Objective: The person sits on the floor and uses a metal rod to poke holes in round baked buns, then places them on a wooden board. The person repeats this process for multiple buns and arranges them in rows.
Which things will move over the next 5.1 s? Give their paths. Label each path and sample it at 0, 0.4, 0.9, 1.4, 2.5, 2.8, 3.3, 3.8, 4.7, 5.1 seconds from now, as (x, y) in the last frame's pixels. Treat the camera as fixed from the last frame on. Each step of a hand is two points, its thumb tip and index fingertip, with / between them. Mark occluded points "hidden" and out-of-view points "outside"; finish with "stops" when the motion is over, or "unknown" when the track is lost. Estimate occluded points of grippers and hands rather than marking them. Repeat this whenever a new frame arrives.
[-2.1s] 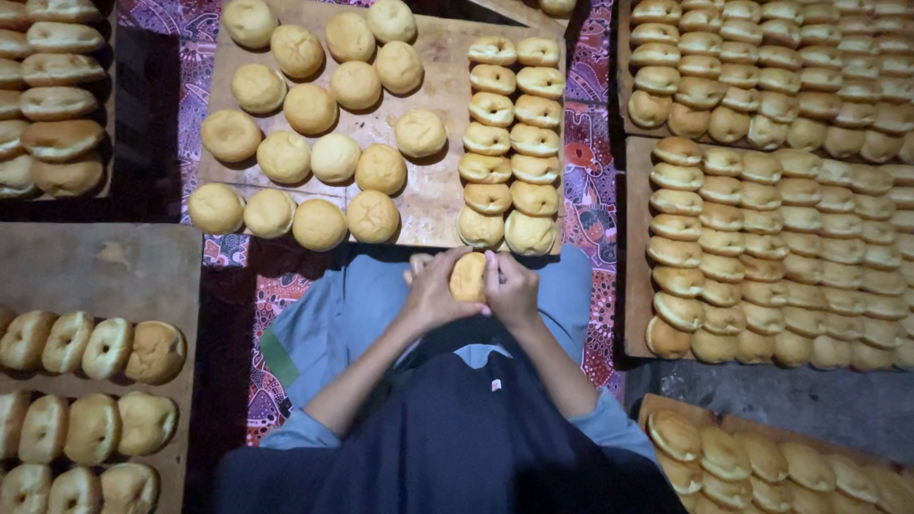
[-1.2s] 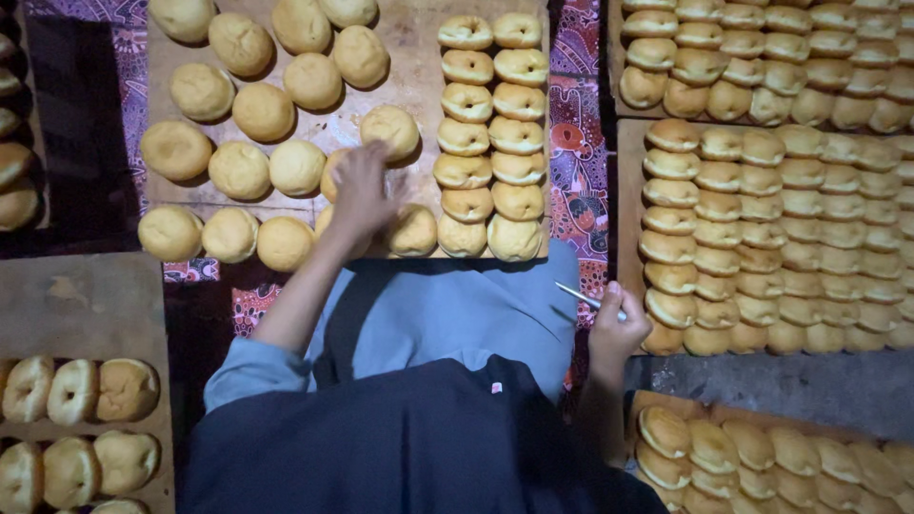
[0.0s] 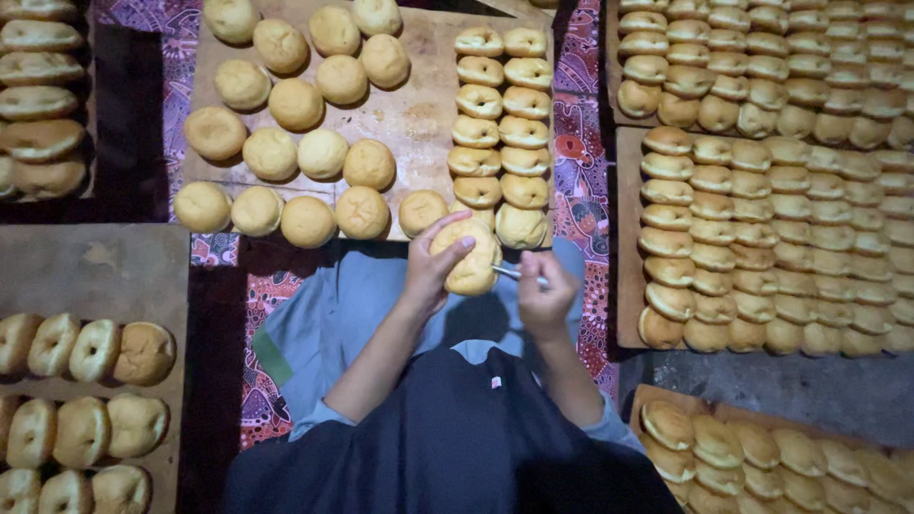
metal rod: (514, 274) (526, 274) (539, 262) (551, 250) (564, 266) (552, 270) (505, 286) (515, 302) (516, 270) (516, 258)
round golden bun: (467, 257) (490, 269) (480, 278) (433, 193) (425, 182) stops
round golden bun: (368, 164) (368, 164) (368, 164) (368, 164) (368, 164) (386, 155) (433, 230) (479, 285) (477, 284) (454, 241)
left hand: (477, 248)/(476, 221) (490, 256)/(485, 236) (483, 262)/(480, 246) (432, 213)/(440, 171) (391, 176)/(375, 147) (397, 176)/(368, 130) (401, 222)/(414, 200) (489, 276)/(489, 254) (473, 268)/(474, 252) (464, 264)/(456, 211)
right hand: (526, 253)/(521, 261) (535, 251)/(531, 256) (508, 252)/(509, 263) (576, 233)/(566, 240) (590, 251)/(579, 260) (576, 253)/(568, 267) (529, 269)/(522, 278) (515, 278)/(510, 282) (507, 256)/(504, 269) (539, 238)/(535, 247)

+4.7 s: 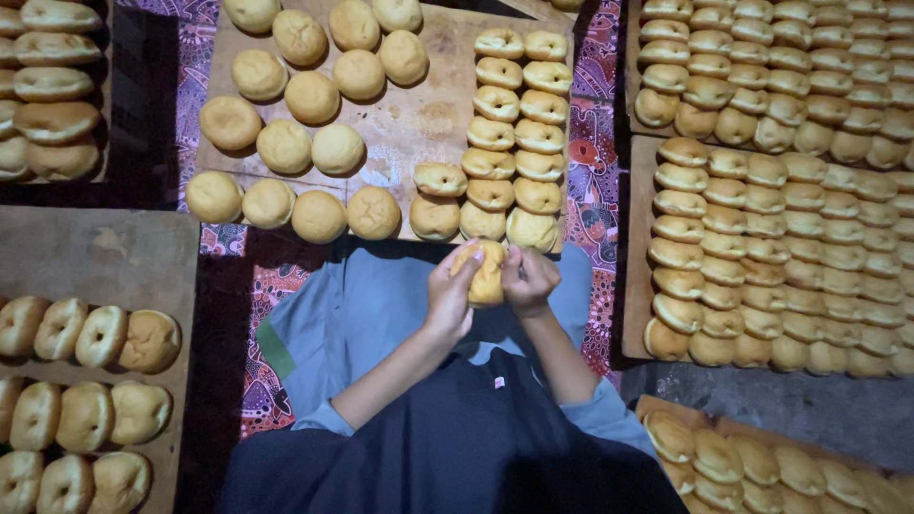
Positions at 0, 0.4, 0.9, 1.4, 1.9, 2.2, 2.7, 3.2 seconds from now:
metal rod: (521, 260) (522, 248) (581, 234) (585, 220) (583, 212) (562, 215) (519, 213) (517, 265)
round golden bun: (483, 273) (460, 229) (430, 144) (431, 147) (421, 138) stops
round golden bun: (403, 57) (403, 57) (403, 57) (403, 57) (397, 34) (417, 39) (460, 204) (470, 266)
left hand: (478, 256)/(480, 241) (469, 252)/(463, 199) (411, 135)/(433, 124) (431, 141)/(424, 119) (389, 38)/(364, 24) (428, 44)/(397, 16) (447, 183)/(455, 167) (479, 235)/(490, 225)
right hand: (513, 245)/(510, 258) (545, 228)/(542, 237) (606, 217)/(593, 232) (609, 205)/(593, 222) (612, 198)/(600, 211) (585, 198)/(576, 208) (549, 201)/(541, 211) (512, 247)/(511, 255)

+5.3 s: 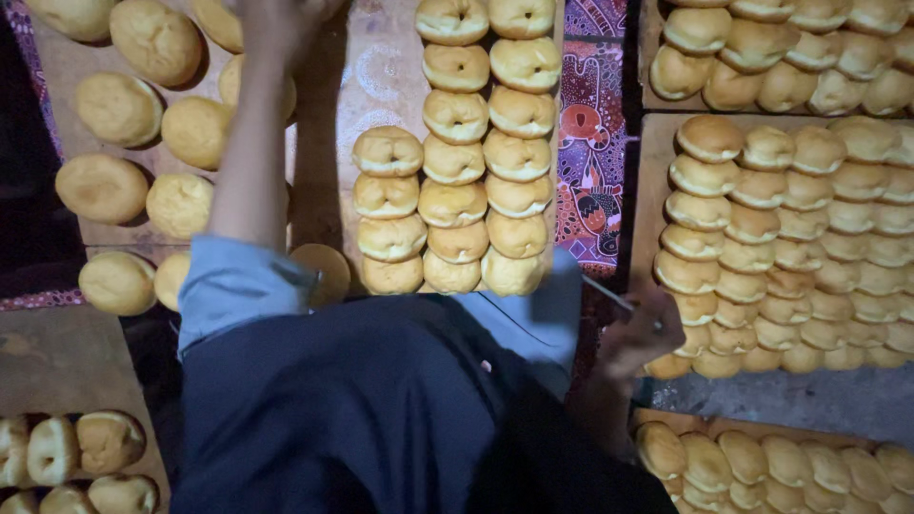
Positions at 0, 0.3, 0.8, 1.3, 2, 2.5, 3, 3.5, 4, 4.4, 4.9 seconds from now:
metal rod: (614, 297) (557, 335) (554, 475) (547, 447) (535, 379) (614, 315) (621, 343) (618, 414) (480, 469) outside hidden
pale round bun: hidden (438, 210) (504, 472) (499, 477) (445, 348) (392, 124) (395, 131) (390, 146) stops
round golden bun: (320, 274) (320, 274) (320, 274) (320, 274) (320, 274) (320, 274) (320, 274) (313, 280) (379, 365) (446, 432) (442, 427)
right hand: (660, 295)/(634, 303) (603, 324)/(586, 331) (552, 454)/(546, 449) (553, 435)/(544, 429) (572, 372)/(561, 367) (665, 307)/(636, 320) (667, 332)/(639, 344) (658, 403)/(633, 413) (516, 458)/(504, 458) (496, 513)/(493, 502) (480, 476)/(480, 466)

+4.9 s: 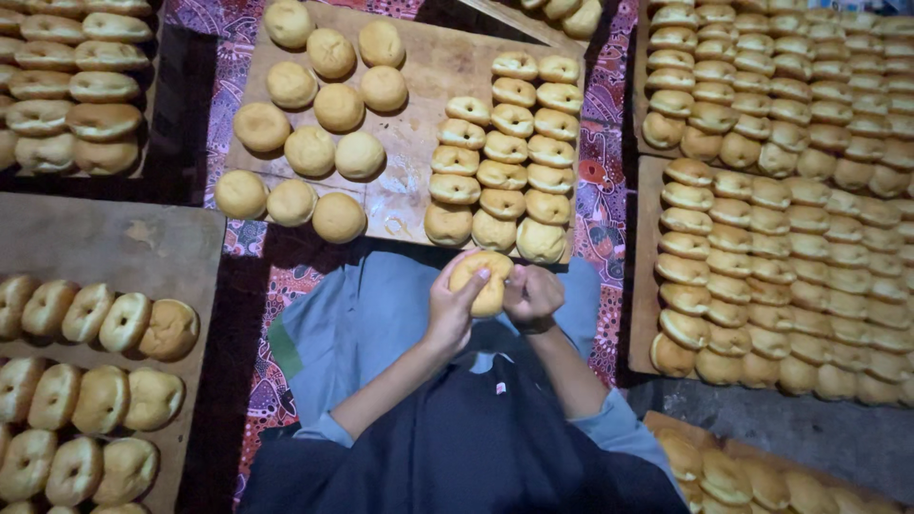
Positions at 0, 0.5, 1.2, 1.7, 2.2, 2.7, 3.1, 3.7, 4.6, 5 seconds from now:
metal rod: hidden hidden (598, 214) (620, 223) (618, 223) (620, 225) (622, 227) (538, 219) hidden hidden
round golden bun: (481, 283) (478, 278) (463, 58) (470, 60) (466, 55) (462, 58) (478, 53) stops
round golden bun: (383, 89) (383, 89) (383, 89) (383, 89) (383, 89) (383, 89) (371, 75) (423, 136) (489, 249) (483, 238)
left hand: (485, 274)/(479, 251) (481, 265)/(478, 246) (461, 87)/(467, 47) (468, 110)/(451, 58) (467, 105)/(449, 62) (447, 80)/(446, 64) (379, 59)/(361, 41) (400, 119)/(414, 111) (488, 230)/(491, 216) (480, 214)/(482, 205)
right hand: (515, 262)/(513, 272) (501, 253)/(501, 260) (636, 196)/(617, 214) (654, 207)/(635, 224) (653, 205)/(633, 224) (654, 210)/(633, 226) (656, 213)/(636, 229) (567, 202)/(556, 217) (525, 223)/(522, 234) (509, 205)/(510, 218)

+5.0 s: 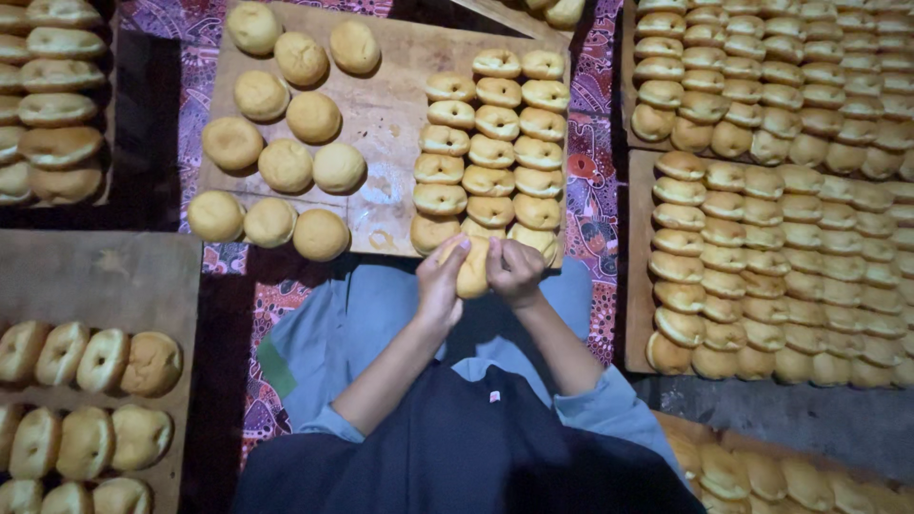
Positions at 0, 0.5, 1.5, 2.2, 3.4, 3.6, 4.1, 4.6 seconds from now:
metal rod: hidden (557, 168) (561, 234) hidden hidden hidden hidden (608, 293)
round golden bun: (470, 267) (458, 78) (460, 44) stops
round golden bun: (354, 47) (354, 47) (393, 65) (456, 307) (450, 319) (468, 295) (437, 262) (385, 199)
left hand: (465, 244)/(467, 233) (452, 109)/(460, 67) (385, 69)/(368, 53) (471, 304)/(472, 269) (449, 290)/(454, 279) (457, 280)/(459, 267) (446, 292)/(448, 241) (393, 240)/(392, 176)
right hand: (493, 236)/(495, 248) (585, 154)/(575, 159) (589, 216)/(575, 232) (491, 283)/(493, 293) (469, 289)/(473, 304) (491, 271)/(492, 276) (549, 253)/(544, 255) (632, 275)/(622, 287)

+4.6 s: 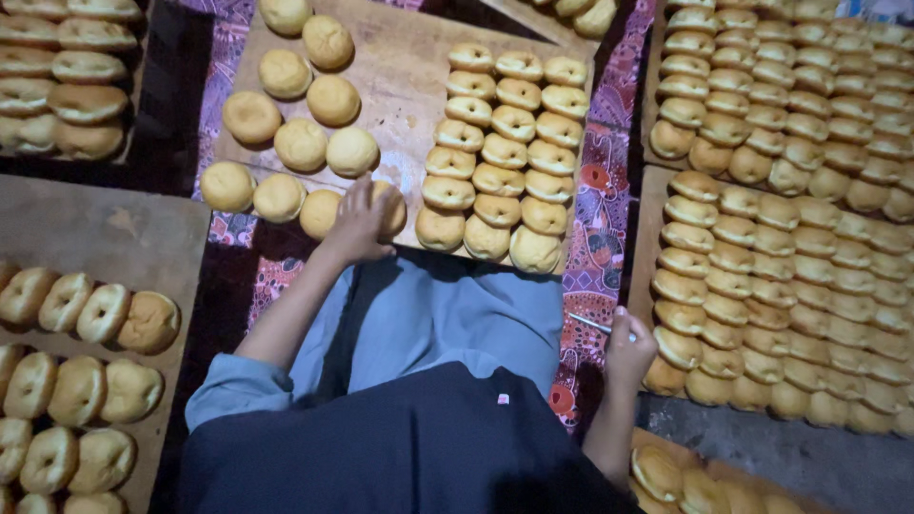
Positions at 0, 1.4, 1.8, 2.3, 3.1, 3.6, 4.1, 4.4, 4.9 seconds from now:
metal rod: (596, 326) (500, 292) (468, 314) (480, 323) (523, 292) (541, 273) (534, 301) (500, 318) (487, 312)
round golden bun: (386, 210) (391, 228) stops
pale round bun: (351, 151) (401, 234) (433, 309) (453, 330) (432, 277) (393, 185) (397, 194) stops
round golden bun: (320, 214) (320, 214) (320, 214) (320, 214) (320, 214) (320, 214) (342, 221) (347, 232) (438, 296)
left hand: (389, 250)/(394, 188) (382, 220)/(388, 202) (441, 296)/(438, 268) (456, 304)/(458, 286) (443, 294)/(443, 248) (386, 201)/(400, 177) (348, 235)/(320, 240) (343, 249)/(314, 230) (425, 287)/(434, 261)
right hand: (620, 310)/(610, 321) (520, 281)/(516, 283) (480, 296)/(483, 304) (489, 307)/(491, 314) (512, 272)/(509, 277) (565, 254)/(558, 266) (559, 283)/(549, 294) (521, 295)/(517, 308) (511, 300)/(507, 309)

